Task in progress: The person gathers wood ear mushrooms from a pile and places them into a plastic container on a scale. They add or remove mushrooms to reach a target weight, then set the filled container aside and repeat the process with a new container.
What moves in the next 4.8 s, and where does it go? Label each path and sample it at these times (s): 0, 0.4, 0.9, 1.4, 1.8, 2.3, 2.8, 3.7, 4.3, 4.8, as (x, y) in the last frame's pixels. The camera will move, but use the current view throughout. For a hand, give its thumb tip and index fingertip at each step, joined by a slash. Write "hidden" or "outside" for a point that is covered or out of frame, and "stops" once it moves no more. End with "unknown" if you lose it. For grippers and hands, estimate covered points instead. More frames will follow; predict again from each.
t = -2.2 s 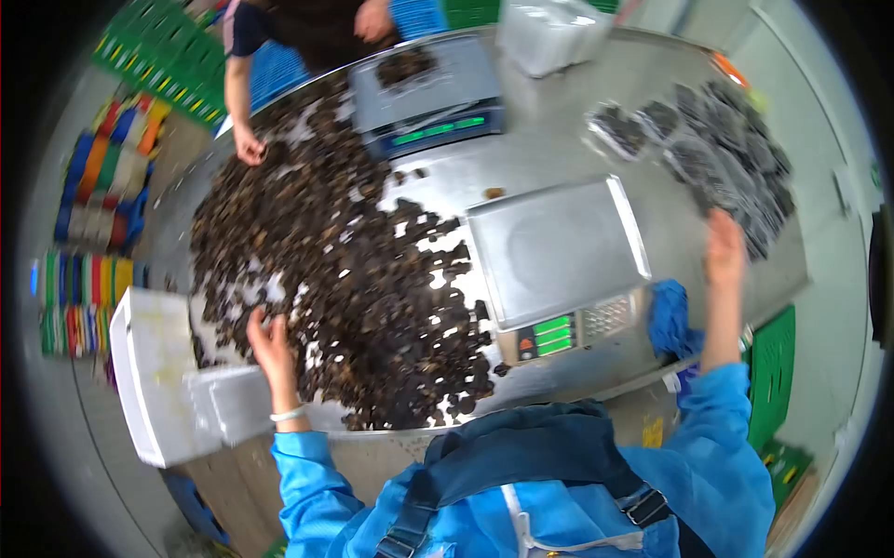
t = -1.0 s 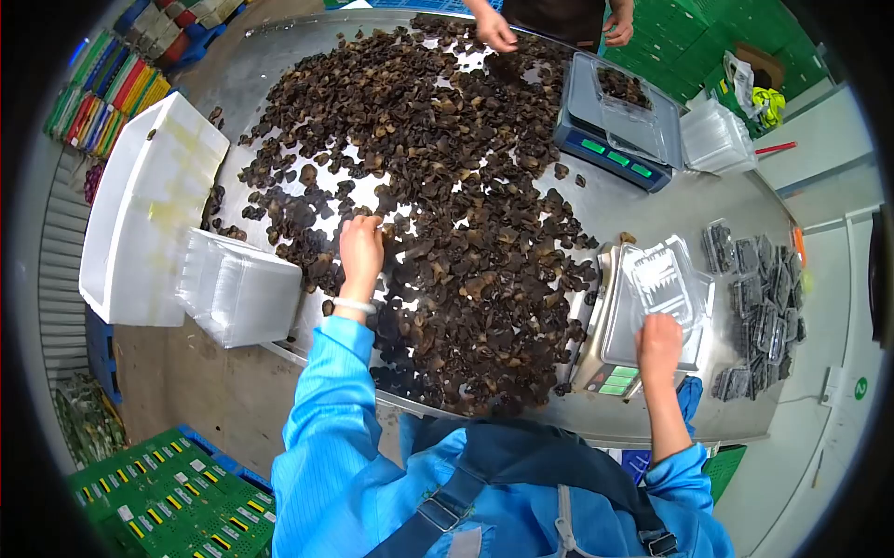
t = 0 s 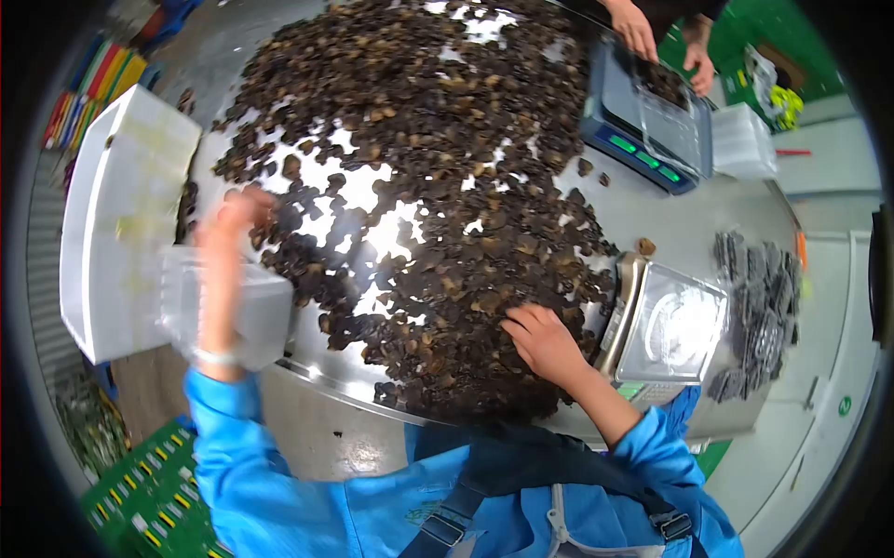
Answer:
handful of wood ear mushrooms: hidden hidden hidden hidden hidden (486, 318) (644, 354) (687, 320) stops
left hand: (250, 208)/(260, 201) (457, 260)/(467, 226) (468, 316)/(478, 300) (471, 272)/(447, 217) (456, 354)/(457, 312) (486, 343)/(492, 291) (641, 372)/(668, 337) (684, 349)/(691, 338) (674, 341)/(687, 328) (681, 341)/(692, 326)
right hand: (519, 344)/(508, 322) (497, 271)/(500, 228) (490, 322)/(482, 300) (499, 276)/(515, 227) (509, 363)/(497, 341) (492, 345)/(502, 298) (644, 378)/(675, 343) (692, 348)/(699, 335) (687, 348)/(690, 341) (683, 343)/(685, 342)

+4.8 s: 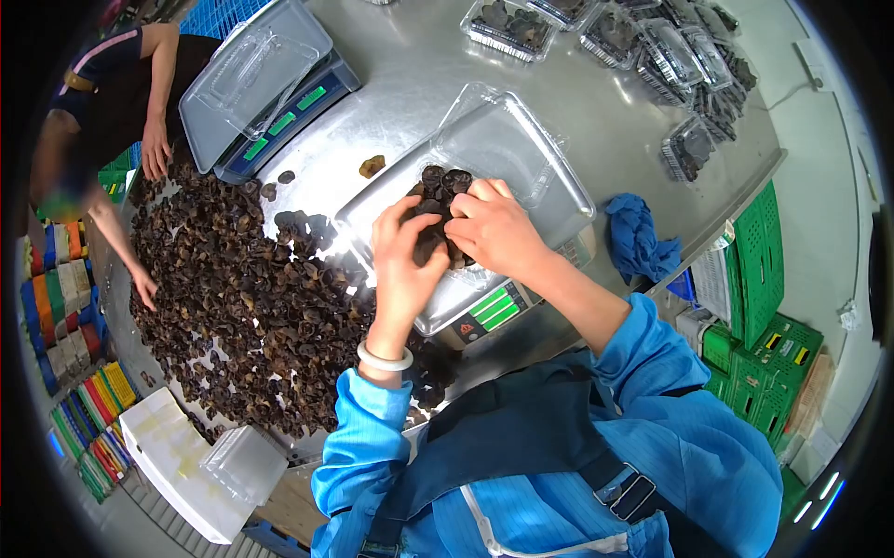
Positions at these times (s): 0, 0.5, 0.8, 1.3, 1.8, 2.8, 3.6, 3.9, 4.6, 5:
handful of wood ear mushrooms: (440, 212) (467, 236) (467, 236) (474, 238) (483, 241) (488, 231) (484, 234) (481, 235) (465, 236) (465, 236)
left hand: (439, 247)/(432, 217) (395, 285)/(389, 270) (307, 292)/(307, 281) (464, 239)/(465, 222) (500, 293)/(498, 274) (472, 231)/(481, 216) (478, 241)/(484, 225) (474, 233)/(475, 224) (419, 474)/(421, 487) (343, 370)/(352, 366)
right hand: (455, 239)/(458, 233) (604, 368)/(614, 364) (597, 343)/(606, 340) (506, 213)/(516, 210) (520, 297)/(536, 286) (499, 282)/(501, 271) (507, 249)/(511, 243) (507, 252)/(511, 247) (553, 382)/(562, 363) (526, 268)/(535, 257)

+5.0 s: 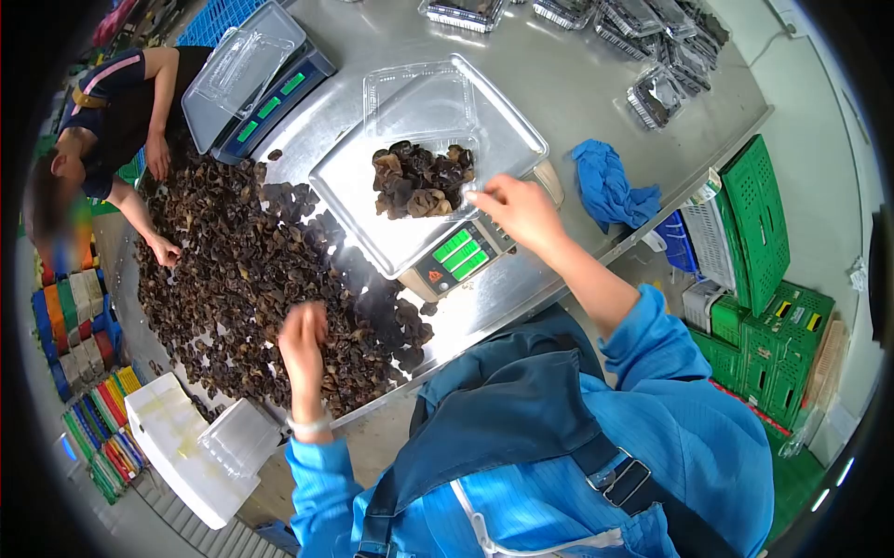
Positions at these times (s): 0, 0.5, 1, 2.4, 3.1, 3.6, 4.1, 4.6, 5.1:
clear plastic clamshell container: (422, 144) (417, 168) (425, 184) hidden hidden hidden hidden hidden hidden
clear plastic clamshell container: hidden hidden hidden (235, 298) (430, 136) stops
handful of wood ear mushrooms: hidden hidden hidden hidden hidden hidden (344, 333) (333, 324) (391, 237)
left hand: (310, 310)/(320, 308) (331, 143)/(342, 134) (382, 238)/(374, 226) (251, 403)/(242, 402) (354, 384)/(308, 377) (266, 306)/(244, 296) (328, 366)/(294, 347) (304, 348)/(274, 320) (342, 278)/(313, 223)
right hand: (477, 201)/(489, 194) (494, 159)/(482, 166) (475, 199)/(479, 188) (268, 401)/(241, 400) (390, 344)/(364, 330) (285, 306)/(258, 286) (327, 345)/(307, 339) (314, 340)/(282, 316) (357, 261)/(331, 211)

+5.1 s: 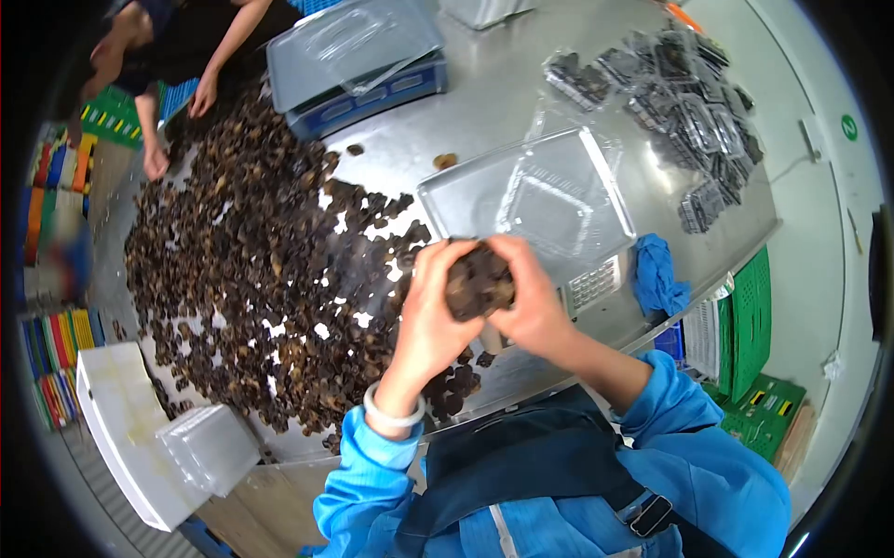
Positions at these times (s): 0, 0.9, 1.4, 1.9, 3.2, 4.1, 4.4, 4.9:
clear plastic clamshell container: (555, 193) (555, 193) (555, 193) (555, 193) (555, 193) (521, 186) (523, 221) (525, 224)
handful of wood ear mushrooms: (479, 280) (531, 221) stops
left hand: (473, 314)/(469, 246) (528, 261)/(524, 248) (516, 233)/(512, 212) (364, 238)/(363, 235) (391, 216)/(383, 202) (485, 119)/(490, 133) (492, 209)/(478, 178) (481, 260)/(472, 239)
right hand: (489, 300)/(489, 241) (620, 204)/(622, 182) (584, 238)/(593, 196) (608, 240)/(607, 222) (610, 275)/(607, 265) (613, 277)/(609, 268) (600, 250)/(585, 253) (583, 261)/(583, 250)

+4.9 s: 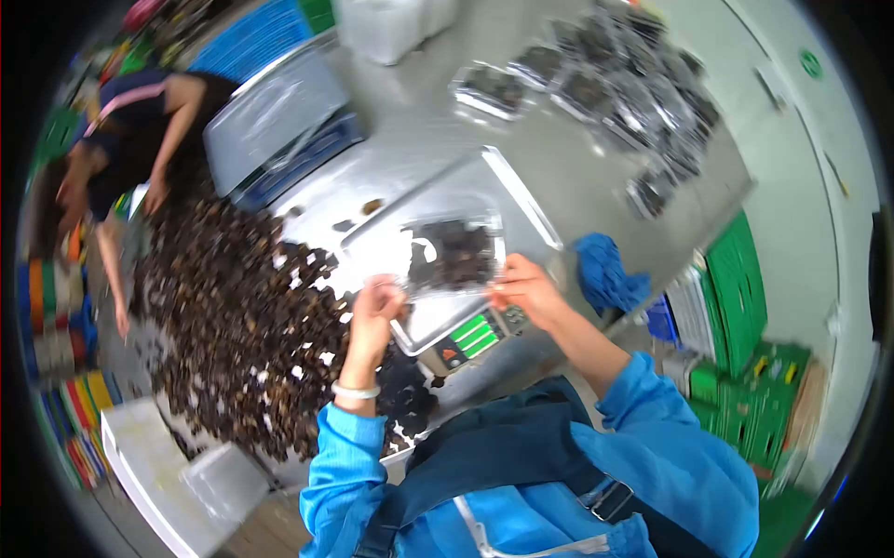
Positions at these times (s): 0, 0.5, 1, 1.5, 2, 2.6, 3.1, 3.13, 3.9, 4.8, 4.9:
clear plastic clamshell container: hidden hidden (191, 497) (389, 270) (438, 248) stops
small wood ear mushroom piece: hidden hidden hidden hidden hidden hidden hidden hidden (184, 306) (195, 397) (194, 401)
left hand: (402, 299)/(393, 281) (204, 466)/(189, 473) (224, 504)/(225, 511) (305, 386)/(283, 374) (273, 279)/(269, 280) (268, 282)/(266, 282) (247, 330)/(249, 331) (246, 335)/(250, 335) (186, 306)/(182, 304) (188, 396)/(192, 393) (186, 400)/(189, 399)
right hand: (496, 285)/(496, 273) (605, 98)/(594, 88) (400, 382)/(388, 376) (393, 344)/(386, 340) (321, 344)/(304, 324) (288, 276)/(290, 265) (251, 347)/(241, 340) (253, 357)/(243, 349) (277, 312)/(264, 294) stops

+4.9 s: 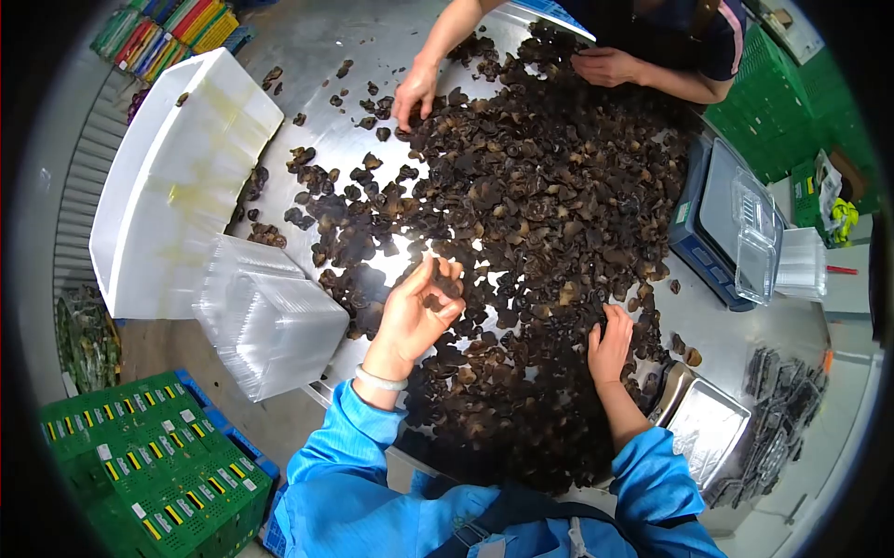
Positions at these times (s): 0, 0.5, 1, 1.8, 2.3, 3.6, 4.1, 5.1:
small wood ear mushroom piece: (440, 279) (113, 118) hidden hidden hidden hidden hidden hidden
left hand: (422, 253)/(440, 268) (95, 156)/(121, 163) (369, 212)/(347, 212) (460, 461)/(481, 445) (560, 299)/(553, 270) (532, 385)/(531, 367) (472, 353)/(488, 351) (464, 345)/(454, 318)
right hand: (599, 327)/(608, 307) (598, 327)/(607, 307) (598, 326)/(606, 305) (521, 478)/(498, 462) (582, 318)/(596, 294) (562, 374)/(577, 357) (524, 392)/(533, 362) (510, 422)/(508, 410)

